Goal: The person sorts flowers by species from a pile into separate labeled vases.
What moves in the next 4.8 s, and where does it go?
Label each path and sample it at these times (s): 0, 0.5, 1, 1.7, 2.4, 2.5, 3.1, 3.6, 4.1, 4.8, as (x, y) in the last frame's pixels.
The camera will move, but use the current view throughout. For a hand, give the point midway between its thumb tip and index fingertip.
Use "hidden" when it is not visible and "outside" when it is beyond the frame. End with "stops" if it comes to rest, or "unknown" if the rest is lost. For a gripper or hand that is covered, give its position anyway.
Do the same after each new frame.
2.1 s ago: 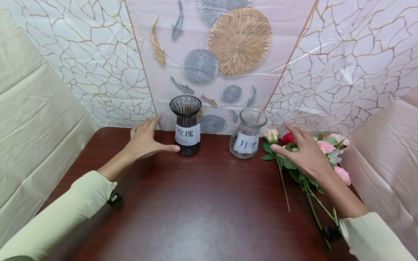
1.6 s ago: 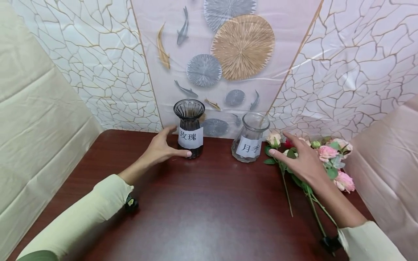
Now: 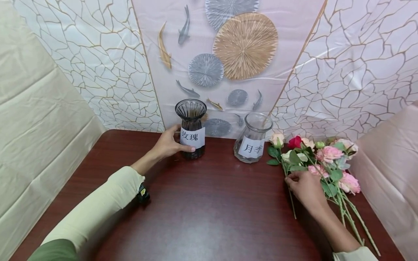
peach rose: (278, 140) (281, 141) (280, 141) (279, 141) (296, 132) (298, 131) (330, 133) (344, 127) (338, 112) (327, 100)
right hand: (288, 178) (282, 181) (282, 181) (274, 174) (270, 166) (270, 165) (276, 148) (277, 134) (269, 123) (258, 118)

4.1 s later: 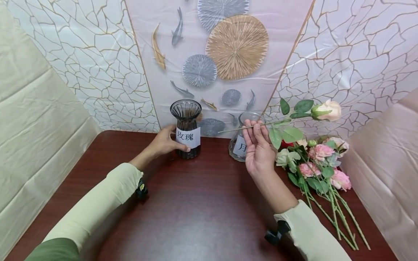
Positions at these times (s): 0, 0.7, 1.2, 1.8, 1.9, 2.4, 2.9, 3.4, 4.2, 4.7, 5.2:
peach rose: (327, 111) (317, 99) (310, 92) (309, 79) (309, 74) (298, 62) (272, 58) (254, 66) (245, 68) (234, 90) (230, 83)
right hand: (261, 122) (251, 117) (243, 115) (240, 103) (238, 101) (230, 93) (219, 98) (209, 104) (202, 108) (205, 119) (203, 115)

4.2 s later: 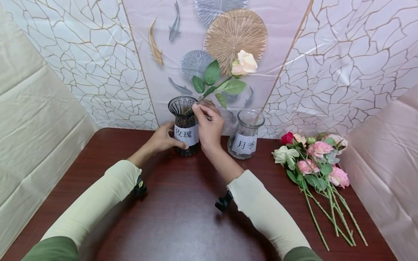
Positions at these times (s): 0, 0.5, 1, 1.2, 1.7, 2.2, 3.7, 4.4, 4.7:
peach rose: (244, 65) (233, 87) (228, 80) (205, 86) (195, 92) stops
right hand: (200, 105) (203, 117) (201, 113) (197, 115) (207, 125) (217, 128) (253, 138) (267, 142) (275, 146)

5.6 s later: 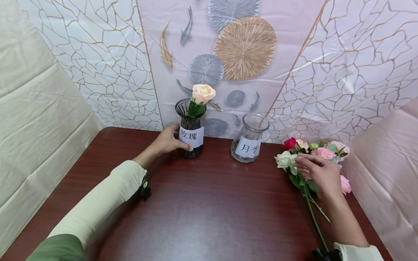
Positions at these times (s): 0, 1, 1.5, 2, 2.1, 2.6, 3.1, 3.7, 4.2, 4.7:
red rose: (290, 144) (290, 144) (290, 144) (294, 143) (295, 143) (299, 140) (305, 129) (319, 121) (326, 113) (321, 103)
right hand: (300, 155) (322, 163) (319, 174) (306, 172) (305, 172) (298, 169) (294, 160) (292, 150) (289, 143) (285, 137)

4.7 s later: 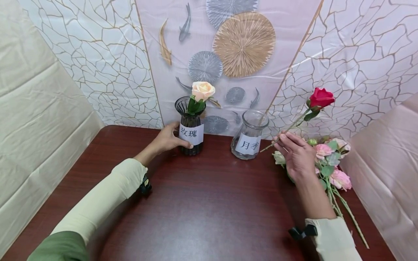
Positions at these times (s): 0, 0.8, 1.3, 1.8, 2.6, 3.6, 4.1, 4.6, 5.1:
red rose: (321, 99) (302, 90) (294, 83) (289, 80) (276, 74) (271, 62) (248, 70) (234, 79) (240, 89)
right hand: (285, 134) (273, 130) (266, 126) (259, 122) (242, 115) (230, 98) (216, 102) (209, 107) (217, 116)

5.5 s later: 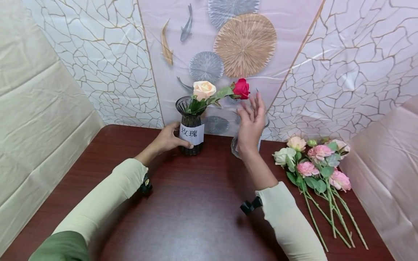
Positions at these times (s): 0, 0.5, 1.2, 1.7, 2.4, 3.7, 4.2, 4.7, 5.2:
red rose: (241, 89) (221, 90) (219, 95) stops
right hand: (251, 100) (228, 99) (230, 109) (239, 115) (246, 125) (264, 145) (274, 150) (285, 158) (296, 166)

